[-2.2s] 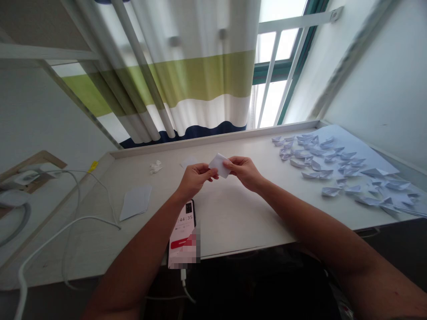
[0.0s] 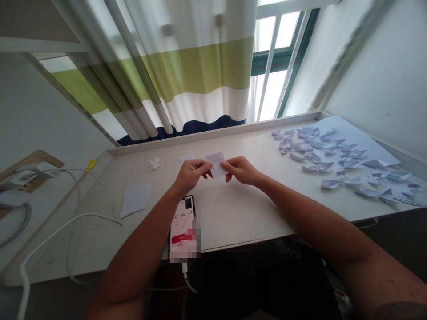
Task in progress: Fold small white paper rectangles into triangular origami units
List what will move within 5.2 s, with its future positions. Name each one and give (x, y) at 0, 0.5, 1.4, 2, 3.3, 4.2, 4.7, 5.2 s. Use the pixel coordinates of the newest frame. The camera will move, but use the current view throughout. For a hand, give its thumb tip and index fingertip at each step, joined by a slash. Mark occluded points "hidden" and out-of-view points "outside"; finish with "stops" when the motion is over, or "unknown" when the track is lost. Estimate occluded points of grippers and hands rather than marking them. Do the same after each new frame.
small white origami paper: (217, 164) (213, 161) (217, 166) (217, 169) (217, 174) (213, 172) (215, 170) (213, 168)
left hand: (216, 164)/(214, 171) (212, 159)/(209, 166) (214, 165)/(213, 162) (218, 168)/(216, 165) (222, 171)/(218, 173) (217, 166)/(217, 169) (216, 160)/(219, 167) (216, 163)/(216, 163)
right hand: (219, 162)/(226, 178) (217, 166)/(221, 159) (222, 161)/(219, 160) (219, 166)/(218, 168) (215, 166)/(221, 177) (216, 172)/(213, 169) (219, 163)/(220, 167) (218, 167)/(215, 165)

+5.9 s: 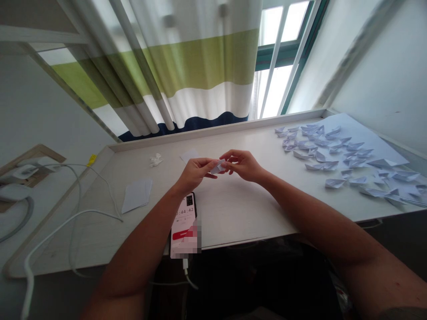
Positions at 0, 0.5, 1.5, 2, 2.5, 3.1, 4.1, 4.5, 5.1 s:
left hand: (220, 161)/(223, 163) (223, 162)/(226, 164) (222, 163)/(218, 165) (225, 164)/(222, 163) (226, 166)/(225, 162) (225, 167)/(221, 166) (221, 163)/(217, 158) (217, 159)/(212, 155) (222, 164)/(216, 159)

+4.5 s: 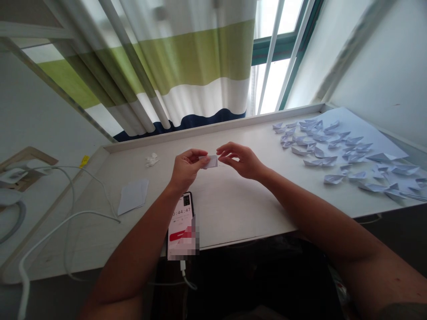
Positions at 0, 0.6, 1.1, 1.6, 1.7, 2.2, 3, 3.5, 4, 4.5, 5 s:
small white origami paper: (211, 162) (214, 164) (217, 165) (215, 165) (218, 164) (218, 167) (220, 167) (220, 169) (216, 160) (216, 164) (217, 160)
left hand: (212, 157)/(207, 153) (218, 163)/(212, 158) (220, 162)/(220, 161) (220, 160)/(220, 164) (221, 163)/(220, 165) (223, 166)/(222, 168) (223, 166)/(221, 168) (225, 164)/(223, 171) (217, 156)/(216, 161) stops
right hand: (219, 159)/(216, 156) (219, 161)/(220, 162) (217, 161)/(218, 158) (215, 161)/(217, 162) (215, 162)/(217, 163) (215, 163)/(216, 165) (217, 158)/(217, 165) (214, 159)/(218, 165) (211, 166)/(215, 169) (213, 166)/(216, 171) (215, 162)/(220, 169)

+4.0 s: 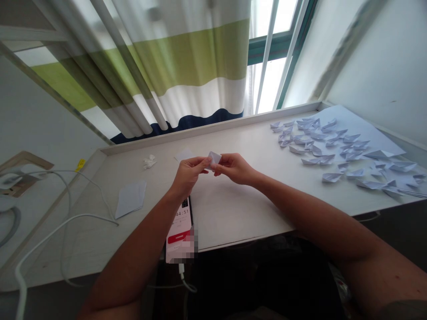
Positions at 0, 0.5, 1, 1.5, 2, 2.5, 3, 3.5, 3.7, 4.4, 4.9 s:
left hand: (214, 157)/(214, 162) (215, 158)/(214, 163) (212, 158)/(213, 165) (215, 160)/(214, 167) (213, 158)/(213, 156) (213, 160)/(210, 155) (221, 165)/(218, 161) (221, 164)/(219, 162) (222, 166)/(220, 164) (221, 173)/(221, 170) (221, 170)/(222, 169)
right hand: (209, 167)/(213, 170) (211, 167)/(214, 172) (212, 163)/(218, 170) (213, 164)/(219, 168) (211, 162)/(218, 165) (212, 163)/(211, 165) (212, 162)/(220, 157) (214, 165)/(217, 152) (212, 164)/(220, 162) (211, 167)/(222, 168) (211, 166)/(223, 166)

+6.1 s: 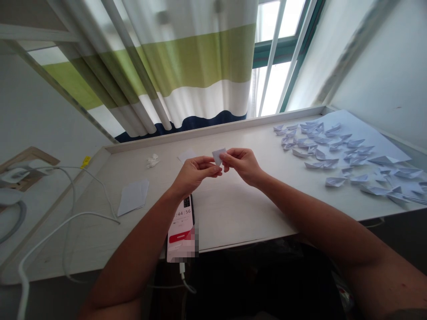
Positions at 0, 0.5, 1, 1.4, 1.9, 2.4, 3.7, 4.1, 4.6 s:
small white origami paper: (219, 156) (221, 154) (220, 156) (219, 158) (215, 159) (214, 159) (214, 169) (214, 168) (215, 173)
left hand: (223, 168)/(221, 162) (223, 165)/(222, 168) (223, 164)/(220, 168) (223, 165)/(217, 164) (213, 162)/(211, 167) (218, 162)/(216, 163) (215, 162)/(214, 168) (217, 162)/(214, 166) (219, 162)/(214, 167)
right hand: (219, 155)/(221, 163) (222, 152)/(223, 160) (216, 162)/(221, 166) (217, 160)/(224, 166) (217, 167)/(213, 155) (214, 167)/(213, 159) (216, 162)/(216, 168) stops

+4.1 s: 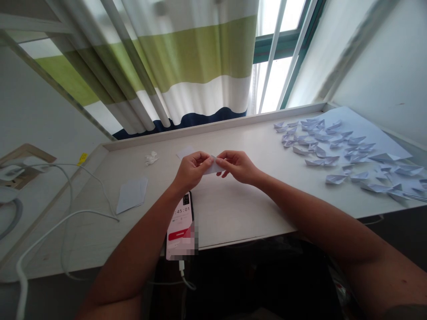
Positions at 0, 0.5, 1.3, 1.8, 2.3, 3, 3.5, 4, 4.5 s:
small white origami paper: (213, 165) (214, 170) (212, 165) (211, 157) (214, 155) (215, 156) (215, 158) (215, 153) (215, 154)
left hand: (217, 159)/(213, 164) (219, 159)/(214, 164) (214, 158)/(212, 155) (218, 163)/(215, 152) (217, 163)/(214, 150) (218, 160)/(216, 154) (216, 153)/(213, 155) stops
right hand: (213, 160)/(215, 166) (213, 161)/(217, 167) (215, 172)/(211, 166) (216, 161)/(212, 155) (216, 161)/(217, 155) (216, 157)/(220, 157) (216, 154)/(220, 161) (218, 153)/(217, 155) (217, 154)/(220, 157)

